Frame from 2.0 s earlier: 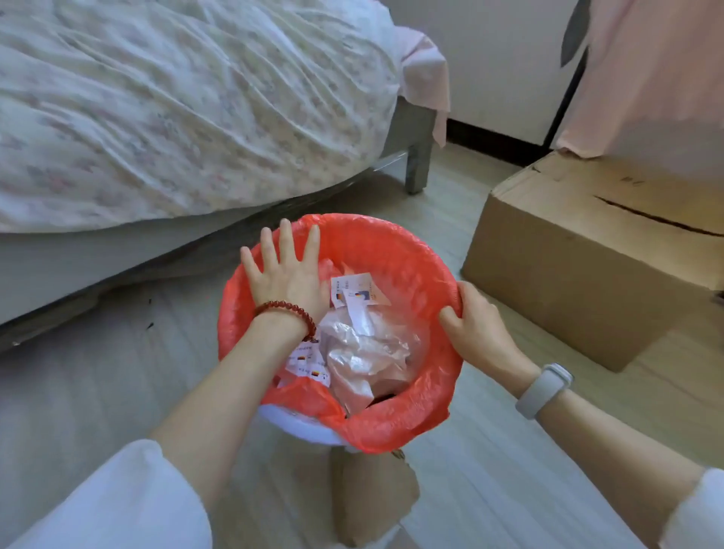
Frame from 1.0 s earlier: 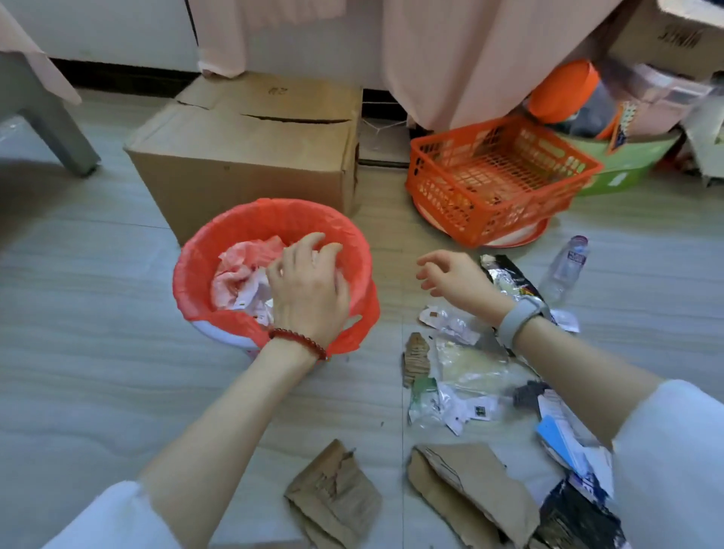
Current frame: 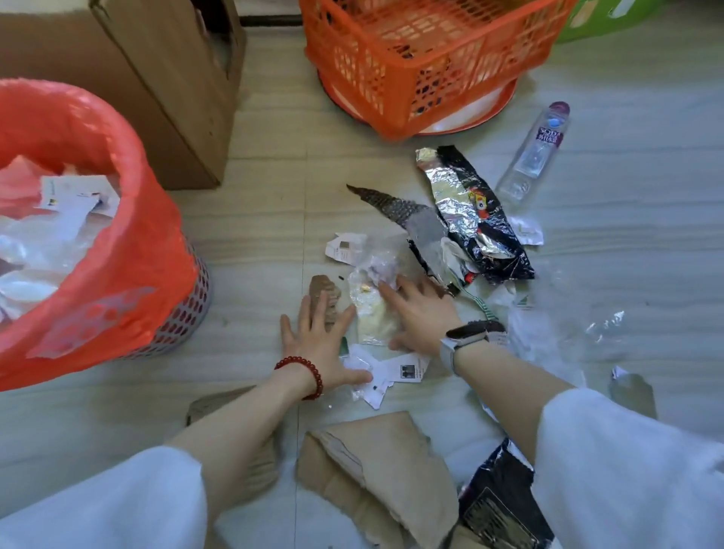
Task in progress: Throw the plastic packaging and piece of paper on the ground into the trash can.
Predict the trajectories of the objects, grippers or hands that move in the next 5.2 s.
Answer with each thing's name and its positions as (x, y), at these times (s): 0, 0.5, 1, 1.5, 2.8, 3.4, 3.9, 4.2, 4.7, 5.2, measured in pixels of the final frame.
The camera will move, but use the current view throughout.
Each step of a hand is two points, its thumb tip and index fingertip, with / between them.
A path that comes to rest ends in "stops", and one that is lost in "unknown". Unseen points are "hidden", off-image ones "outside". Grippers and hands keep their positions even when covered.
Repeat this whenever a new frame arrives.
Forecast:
clear plastic packaging: (373, 303) (384, 321) (390, 370) (405, 406) (372, 229) outside (53, 283) (38, 282) outside (35, 284)
small brown cardboard scrap: (324, 297) (316, 313) (308, 331) (299, 350) hidden outside hidden hidden hidden hidden
white and green paper scraps: (366, 379) (341, 378) (327, 370) stops
left hand: (371, 376)/(353, 303) (313, 367)/(338, 350) (318, 365)/(315, 343) (281, 448)/(318, 363) (244, 229)/(227, 196) outside outside outside outside (136, 271)/(140, 233)
right hand: (389, 342)/(380, 281) (421, 379)/(403, 354) (400, 374)/(396, 330) (401, 426)/(377, 332) (362, 187)/(372, 153) outside (64, 336)/(15, 267) (33, 326)/(2, 258) outside (111, 222)/(125, 209)

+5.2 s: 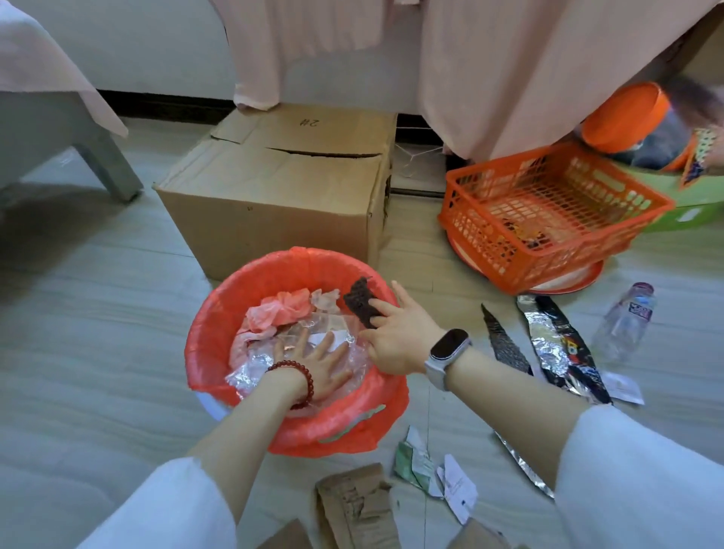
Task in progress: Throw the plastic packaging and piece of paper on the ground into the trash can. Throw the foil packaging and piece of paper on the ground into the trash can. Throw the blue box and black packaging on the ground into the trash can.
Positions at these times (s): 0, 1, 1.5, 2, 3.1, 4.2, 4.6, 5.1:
white and green paper scraps: (438, 475) (448, 480) (454, 504) (458, 444) (269, 335) hidden hidden hidden
silver foil packaging: (523, 464) (536, 438) (525, 450) (530, 444) (359, 340) hidden hidden hidden
flattened blue box: outside outside outside outside outside (616, 533) (583, 494) outside
left hand: (351, 368)/(347, 339) (467, 495)/(439, 435) (441, 483)/(448, 479) (431, 438)/(454, 438) (347, 335)/(348, 312) (609, 537)/(613, 494) (588, 498)/(578, 487) outside
right hand: (365, 339)/(357, 327) (530, 480)/(541, 450) (553, 495)/(543, 485) (551, 471)/(548, 474) (401, 342)/(381, 327) outside outside outside

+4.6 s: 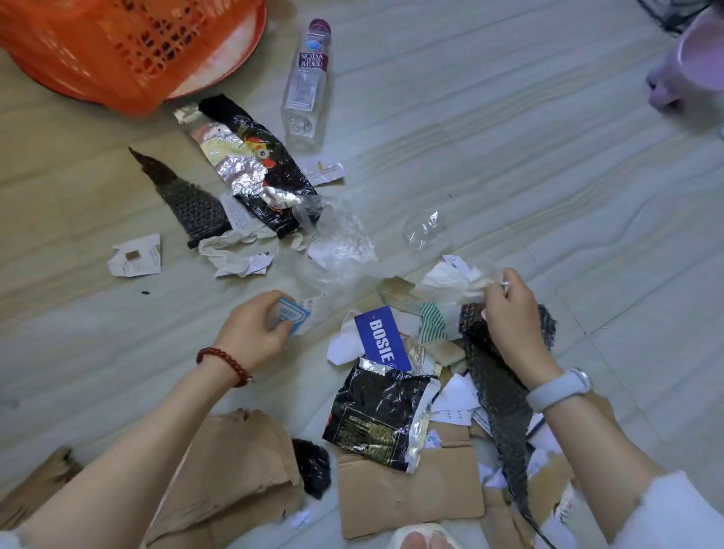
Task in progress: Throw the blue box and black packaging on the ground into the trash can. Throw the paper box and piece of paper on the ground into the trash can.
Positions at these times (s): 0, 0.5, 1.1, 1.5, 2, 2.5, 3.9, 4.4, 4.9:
flattened blue box: (292, 314) (331, 355) (397, 349) (392, 355) (281, 279) hidden outside stops
black packaging with gold print: (379, 413) (379, 413) (379, 413) (388, 409) (345, 315) hidden hidden outside outside
long black bubble wrap strip: (498, 396) (498, 396) (511, 404) (519, 419) (433, 261) hidden outside outside hidden
crumpled white tissue: (458, 280) (422, 316) (519, 349) (489, 349) (467, 232) outside outside outside outside
left hand: (292, 316)/(292, 307) (327, 357)/(316, 358) (378, 364)/(399, 348) (351, 356)/(381, 347) (277, 270)/(286, 239) unknown
right hand: (486, 283)/(484, 291) (419, 303)/(425, 294) (506, 346)/(504, 312) (476, 360)/(500, 337) (449, 225)/(457, 206) unknown

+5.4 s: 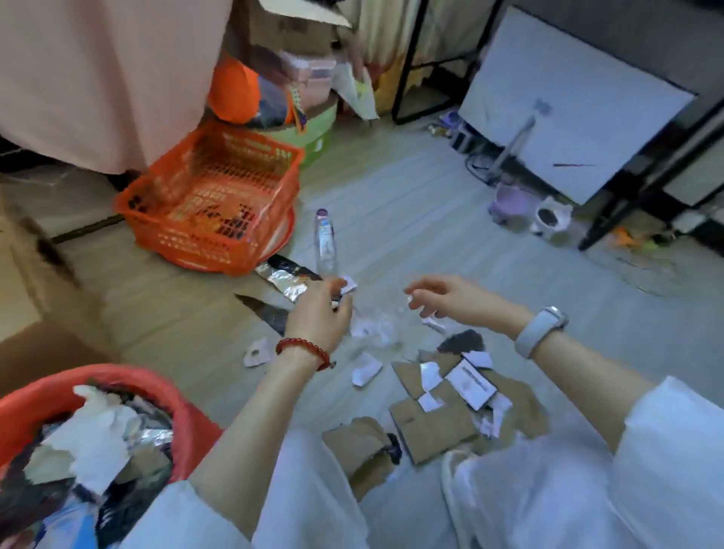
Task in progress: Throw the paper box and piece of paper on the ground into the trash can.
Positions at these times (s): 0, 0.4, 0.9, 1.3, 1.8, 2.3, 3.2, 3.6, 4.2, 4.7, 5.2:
flat white paper box with black edge: (471, 384) (471, 384) (471, 384) (471, 384) (471, 384) (471, 384) (471, 384) (471, 384) (471, 384) (480, 393) (481, 395)
bunch of white paper and brown scraps: (493, 417) (493, 417) (493, 430) (513, 427) (503, 432) (491, 435) (516, 419) (484, 447) (468, 427) (475, 438) (474, 445)
small white paper scrap: (430, 376) (430, 376) (434, 370) (431, 374) (422, 384) (422, 406) (437, 406) (443, 415) (422, 382) hidden hidden
left hand: (345, 293)/(345, 285) (451, 375)/(448, 361) (440, 396)/(437, 366) (424, 386)/(429, 373) (412, 372)/(413, 372) (417, 415)/(422, 396) (429, 409)/(432, 404) (434, 410)/(440, 410) (418, 379)/(423, 377) (461, 378)/(476, 377) (453, 388)/(497, 378)
right hand: (415, 292)/(405, 293) (535, 381)/(526, 375) (491, 433)/(496, 398) (519, 413)/(526, 414) (522, 427)/(516, 415) (490, 478)/(488, 428) (523, 429)/(517, 412) (509, 476)/(491, 443) (491, 436)/(471, 421) (496, 445)/(480, 430) (495, 470)/(482, 437)

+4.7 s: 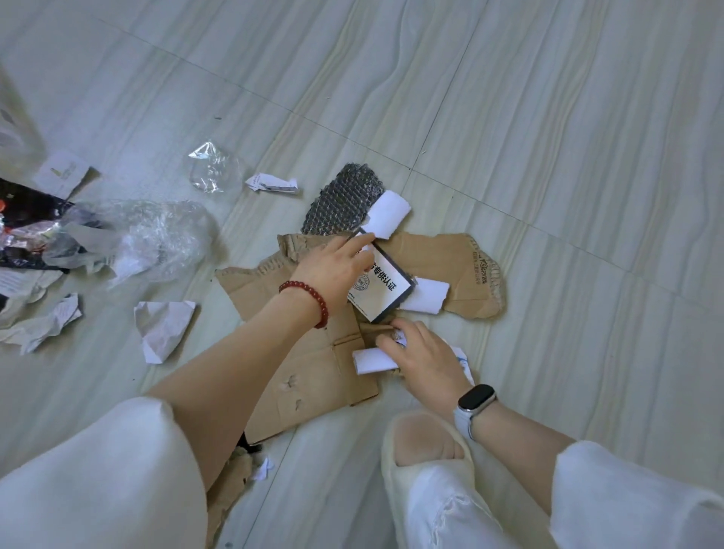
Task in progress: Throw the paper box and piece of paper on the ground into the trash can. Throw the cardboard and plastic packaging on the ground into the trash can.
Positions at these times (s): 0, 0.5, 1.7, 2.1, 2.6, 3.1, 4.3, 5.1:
flat white paper box with black edge: (377, 283) (381, 283) (276, 309) (202, 298) (202, 334) (42, 312) hidden hidden
bunch of white paper and brown scraps: (382, 355) (390, 356) (411, 314) (426, 239) (367, 206) (188, 162) hidden hidden
small white paper scrap: hidden hidden (238, 320) (168, 313) (158, 317) hidden hidden hidden
long torn printed cardboard: (436, 269) (436, 269) (411, 272) (400, 276) stops
left hand: (339, 271)/(366, 257) (336, 286)/(401, 245) (247, 307)/(244, 293) (164, 296)/(166, 289) (170, 330)/(168, 319) outside unknown
right hand: (415, 357)/(388, 340) (425, 379)/(396, 346) (423, 320)/(429, 294) (413, 250)/(421, 250) (374, 216)/(378, 213) (225, 189)/(217, 173) unknown

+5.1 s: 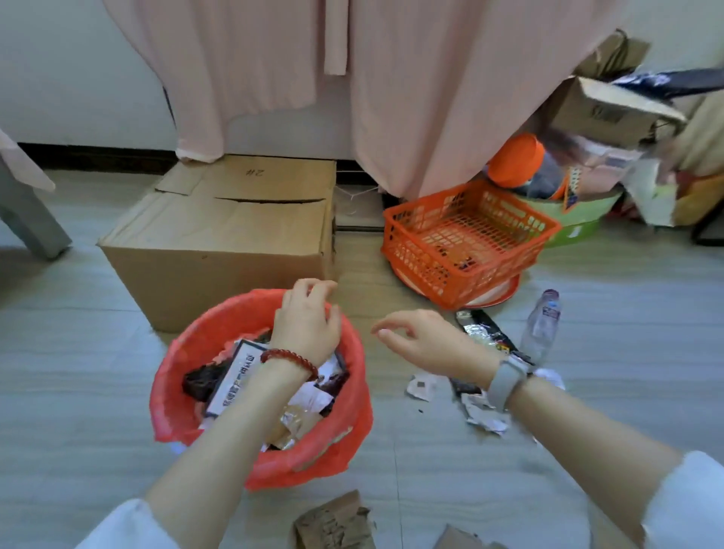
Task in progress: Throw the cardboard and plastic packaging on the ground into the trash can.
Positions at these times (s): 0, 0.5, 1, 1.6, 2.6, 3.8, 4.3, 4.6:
crumpled clear bubble wrap: (577, 451) (577, 451) (577, 451) (577, 451) (565, 466) (248, 321) (254, 384) (266, 402)
oval black bubble wrap piece: outside outside outside outside outside (330, 336) (294, 353) (305, 368)
small twisted white paper: (676, 517) (676, 517) (676, 517) (676, 517) outside (345, 313) (319, 329) (306, 336)
left hand: (335, 304)/(336, 283) (675, 548)/(676, 524) outside outside (582, 497)/(588, 494) (294, 364)/(274, 314) (261, 407)/(256, 339) (272, 421)/(267, 359)
right hand: (381, 330)/(369, 330) outside outside outside outside (330, 335)/(325, 323) (270, 411)/(264, 359) (275, 433)/(272, 375)

